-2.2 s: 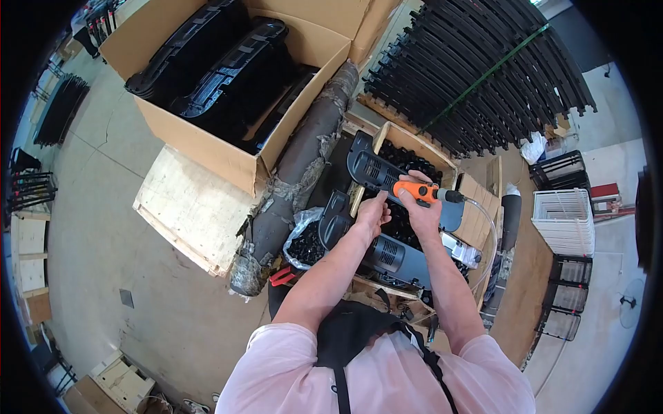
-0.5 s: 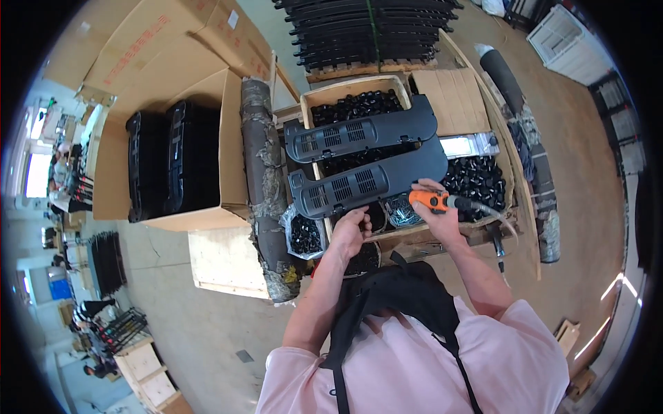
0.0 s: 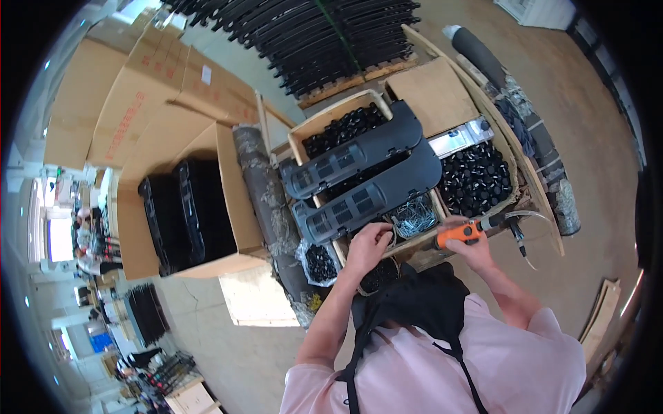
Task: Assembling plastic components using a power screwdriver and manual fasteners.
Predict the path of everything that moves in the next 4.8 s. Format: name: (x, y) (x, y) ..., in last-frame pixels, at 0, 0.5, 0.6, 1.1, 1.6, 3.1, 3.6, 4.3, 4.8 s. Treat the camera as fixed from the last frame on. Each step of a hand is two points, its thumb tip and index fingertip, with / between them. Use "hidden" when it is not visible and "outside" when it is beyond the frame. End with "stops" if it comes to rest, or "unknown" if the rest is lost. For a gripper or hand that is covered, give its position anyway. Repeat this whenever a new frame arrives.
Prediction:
orange power screwdriver: (463, 234) (455, 255) (446, 253) (425, 247) (425, 247) (425, 247) hidden hidden hidden
black vented plastic panel: (354, 156) (354, 156) (354, 156) (346, 150) (359, 174) (240, 169) (250, 180) (235, 196) (235, 196)
black vented plastic panel: (371, 199) (372, 195) (373, 194) (352, 154) (357, 182) (238, 175) (250, 183) hidden hidden
left hand: (391, 241)/(387, 229) (369, 225)/(355, 180) (365, 226)/(355, 178) (346, 181)/(330, 140) (356, 211)/(336, 167) (278, 316)/(282, 311) (277, 330)/(281, 327) (291, 345)/(295, 342) (290, 336)/(294, 333)
right hand: (449, 244)/(449, 222) (446, 248)/(444, 248) (437, 248)/(437, 249) (417, 260)/(416, 262) (418, 246)/(414, 240) (233, 168)/(233, 167) (254, 186)/(260, 174) (248, 215)/(250, 212) (203, 214)/(210, 204)

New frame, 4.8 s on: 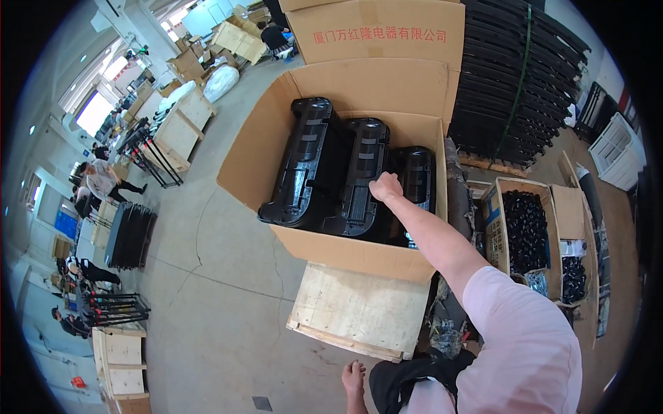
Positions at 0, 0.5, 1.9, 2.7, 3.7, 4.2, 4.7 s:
black vented plastic panel: (365, 174) (356, 175) (543, 241) (557, 247) (556, 261) (555, 253) (555, 252)
black vented plastic panel: hidden hidden (536, 243) (548, 251) (548, 268) (548, 259) (549, 258)
glossy black plastic panel: hidden hidden (364, 172) (300, 155) (304, 157) (304, 157) hidden
glossy black plastic panel: hidden hidden hidden (364, 175) (366, 170) (386, 142) (299, 149)
left hand: (356, 364)/(357, 362) (351, 373)/(352, 371) (375, 199)/(349, 180) (314, 180)/(285, 158) (374, 201)/(346, 178) (381, 181)/(358, 152) (308, 184)/(280, 160)
right hand: (374, 184)/(382, 181) (359, 183)/(370, 175) (545, 260)/(541, 249) (557, 271)/(555, 257) (556, 286)/(556, 274) (556, 276)/(554, 265) (556, 279)/(554, 266)

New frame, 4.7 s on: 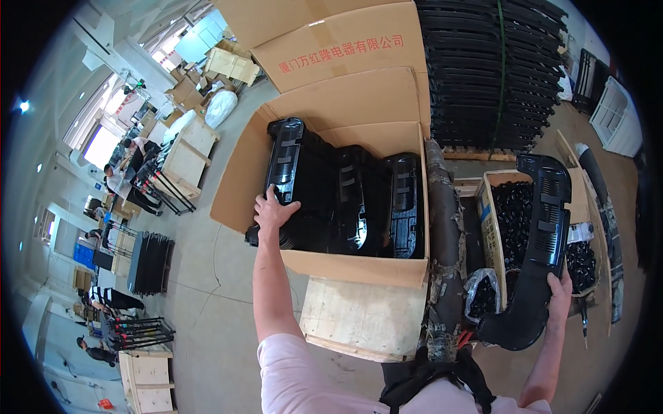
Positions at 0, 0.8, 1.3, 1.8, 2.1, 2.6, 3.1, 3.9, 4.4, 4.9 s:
black vented plastic panel: (543, 248) (559, 264) (545, 250) (540, 250) (538, 251) (546, 252) (540, 248) (548, 275) (550, 263) (548, 262)
black vented plastic panel: (543, 252) (558, 267) (545, 253) (540, 253) (538, 255) (546, 255) (540, 251) (548, 278) (550, 266) (548, 265)
glossy black plastic panel: (351, 197) (352, 191) (342, 189) (348, 189) (353, 186) (366, 177) (277, 181) (281, 181) (281, 181) hidden
glossy black plastic panel: hidden hidden hidden hidden hidden hidden (354, 194) (351, 187) (329, 152) (277, 179)
left hand: (297, 207)/(270, 187) (365, 214)/(334, 203) (348, 204)/(335, 198) (349, 199)/(343, 198) (360, 197)/(354, 199) (366, 214)/(345, 194) (286, 207)/(269, 193) (351, 209)/(343, 213) (334, 188)/(316, 192) (293, 207)/(259, 196)
right hand: (552, 274)/(550, 259) (561, 292)/(561, 279) (552, 276)/(552, 261) (549, 276)/(547, 263) (547, 274)/(546, 263) (551, 280)/(551, 263) (549, 276)/(549, 259) (552, 299)/(553, 287) (555, 291)/(556, 277) (555, 289)/(556, 274)

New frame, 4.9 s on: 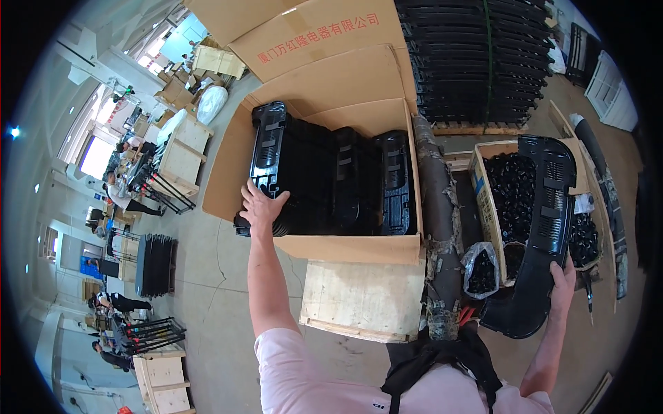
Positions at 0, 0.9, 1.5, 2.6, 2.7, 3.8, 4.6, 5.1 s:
black vented plastic panel: (547, 234) (560, 270) (559, 291) (561, 229) (555, 227) (528, 203) (504, 171) (513, 166)
black vented plastic panel: (547, 237) (560, 273) (559, 295) (561, 232) (556, 230) (526, 206) (507, 214) (514, 209)
left hand: (284, 192)/(251, 184) (330, 183)/(333, 170) (328, 188)/(327, 175) (476, 264)/(469, 240) (496, 274)/(485, 243) (528, 273)/(516, 264) (523, 286)/(513, 280) (528, 271)/(523, 265)
right hand: (555, 262)/(556, 246) (558, 309)/(562, 297) (556, 331)/(563, 322) (570, 259)/(566, 242) (566, 256)/(562, 239) (555, 220)/(540, 193) (532, 192)/(521, 164) (546, 226)/(531, 196)

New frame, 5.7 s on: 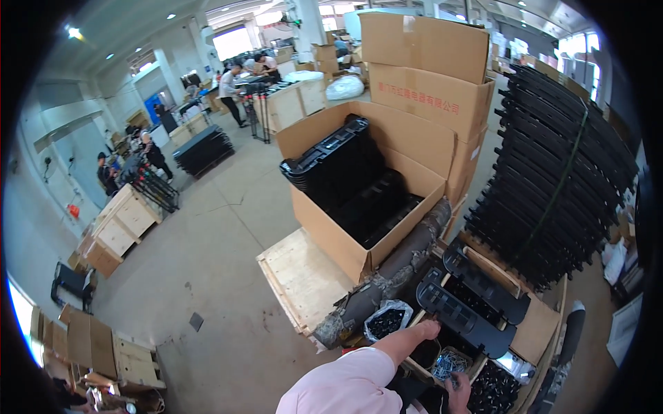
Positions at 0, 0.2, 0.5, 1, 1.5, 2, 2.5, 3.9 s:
left hand: (434, 334)/(436, 328) (436, 331)/(437, 328) (442, 336)/(441, 334) (447, 326)/(451, 321) (428, 341)/(430, 345) (419, 338)/(434, 342) (418, 340)/(431, 346) (429, 356)/(434, 354)
right hand: (449, 384)/(456, 374) (443, 391)/(450, 383) (445, 397)/(455, 391) (451, 388)/(454, 384) (447, 361)/(450, 355) (437, 368)/(445, 356) (444, 366)/(443, 364) (452, 359)/(447, 357)

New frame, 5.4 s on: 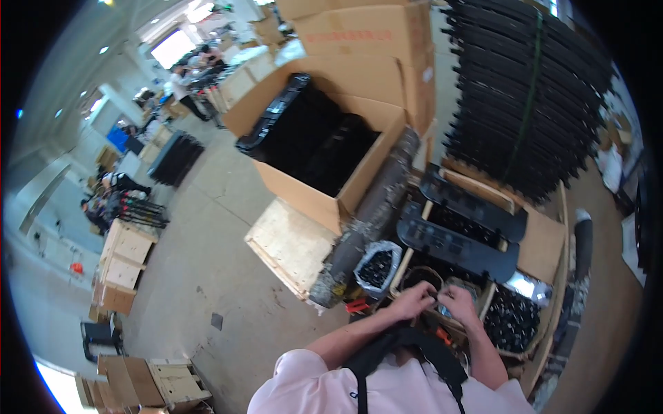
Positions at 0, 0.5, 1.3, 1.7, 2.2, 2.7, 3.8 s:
small black plastic clips: (433, 296) (426, 251) (416, 247) (432, 293) stops
small silver metal fasteners: (443, 296) (436, 253) (436, 245) (448, 292) (447, 295) stops
left hand: (433, 300)/(432, 290) (426, 257)/(426, 248) (423, 250)/(419, 248) (435, 291)/(442, 287) (439, 301)/(440, 298) stops
right hand: (441, 298)/(442, 296) (434, 256)/(437, 254) (440, 250)/(441, 244) (455, 282)/(451, 280) (449, 284)/(449, 288) (446, 287)/(446, 290) (444, 301)/(443, 300)

